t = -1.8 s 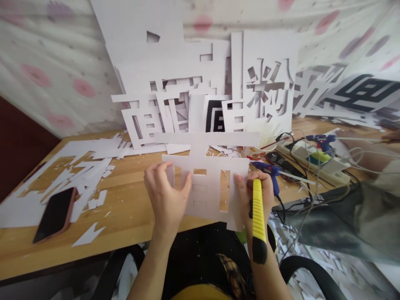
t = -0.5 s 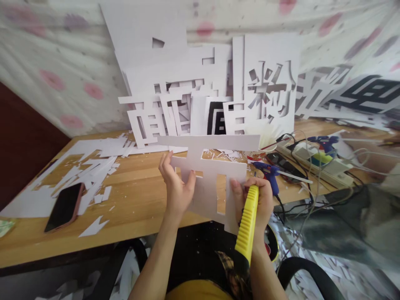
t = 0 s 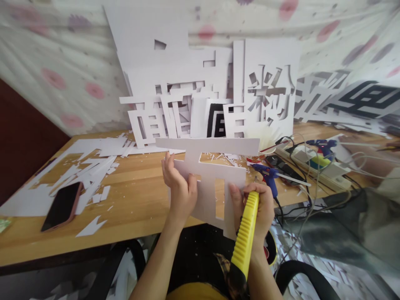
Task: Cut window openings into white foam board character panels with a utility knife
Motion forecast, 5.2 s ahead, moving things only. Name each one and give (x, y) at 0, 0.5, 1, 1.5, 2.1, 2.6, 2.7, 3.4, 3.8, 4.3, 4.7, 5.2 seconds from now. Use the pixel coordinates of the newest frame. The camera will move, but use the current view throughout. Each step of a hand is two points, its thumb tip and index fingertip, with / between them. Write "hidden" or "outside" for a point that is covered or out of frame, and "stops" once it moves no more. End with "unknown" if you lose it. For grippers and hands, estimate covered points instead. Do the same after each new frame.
white foam board character panel: (204, 184) (204, 184) (198, 183) (197, 181) (188, 179) (191, 182) stops
yellow utility knife: (246, 235) (250, 222) (237, 221) (237, 214) (240, 201) (242, 171) (229, 167) (208, 167) stops
left hand: (190, 176)/(174, 153) (187, 174)/(191, 168) (182, 173)/(180, 154) (183, 174)/(183, 154) (184, 160)/(182, 162) (187, 157)/(185, 166) stops
right hand: (233, 185)/(244, 194) (235, 182)/(246, 188) (224, 183)/(234, 192) (221, 182)/(232, 191) (233, 175)/(237, 181) (210, 165)/(214, 173) (199, 162)/(204, 170) (186, 173)/(188, 176) (185, 173)/(188, 177) (185, 174)/(188, 175) (185, 174)/(188, 176) (186, 174)/(190, 177)

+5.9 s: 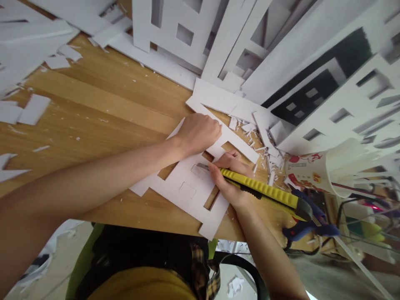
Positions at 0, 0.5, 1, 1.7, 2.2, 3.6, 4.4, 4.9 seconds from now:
yellow utility knife: (261, 190) (266, 193) (267, 196) (274, 199) (258, 189) (270, 198) (260, 192) (254, 187)
right hand: (209, 165)/(212, 173) (211, 170)/(214, 175) (214, 174)/(217, 178) (217, 175)/(225, 182) (208, 170)/(209, 168) (216, 175)/(222, 181) unknown

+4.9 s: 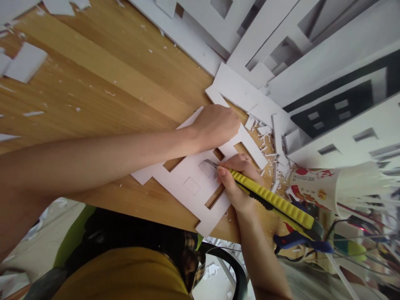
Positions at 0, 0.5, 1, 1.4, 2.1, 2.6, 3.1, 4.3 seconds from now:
yellow utility knife: (269, 198) (265, 201) (271, 203) (277, 206) (285, 215) (271, 200) (268, 200) (291, 207)
right hand: (216, 168)/(218, 169) (212, 163)/(214, 171) (216, 167)/(221, 177) (220, 172)/(226, 182) (229, 175)/(233, 186) (219, 168)/(219, 171) (214, 167)/(214, 171) (226, 171)/(231, 184)

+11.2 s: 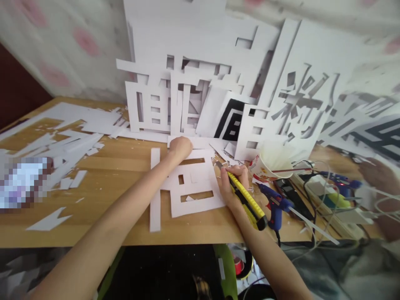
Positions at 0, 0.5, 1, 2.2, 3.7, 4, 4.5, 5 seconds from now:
white foam board character panel: (186, 178) (189, 180) (190, 185) stops
yellow utility knife: hidden (226, 182) (219, 184) (215, 189) (222, 195) (222, 197) (217, 189) (215, 191)
left hand: (193, 143)/(187, 148) (202, 148)/(195, 149) (201, 147)/(197, 150) (206, 151)/(198, 150) (207, 151)/(198, 150) (207, 151)/(198, 151) (203, 148)/(198, 150) (201, 147)/(198, 150)

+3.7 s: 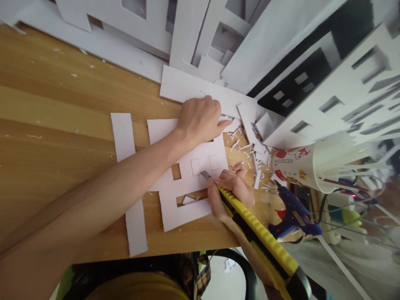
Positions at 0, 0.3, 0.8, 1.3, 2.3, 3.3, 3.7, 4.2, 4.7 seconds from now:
yellow utility knife: (255, 233) (253, 236) (245, 213) (239, 215) (250, 229) (247, 211) (239, 214) (241, 220) (248, 220)
left hand: (230, 121)/(213, 113) (230, 121)/(213, 114) (226, 113)/(213, 113) (223, 111)/(213, 113) (222, 108)/(212, 113) stops
right hand: (211, 181)/(217, 192) (211, 183)/(217, 194) (208, 171)/(212, 176) (206, 170)/(209, 176) (209, 181)/(214, 188) (208, 172)/(213, 174) (207, 173)/(210, 177) (206, 174)/(211, 181) (213, 176)/(219, 180)

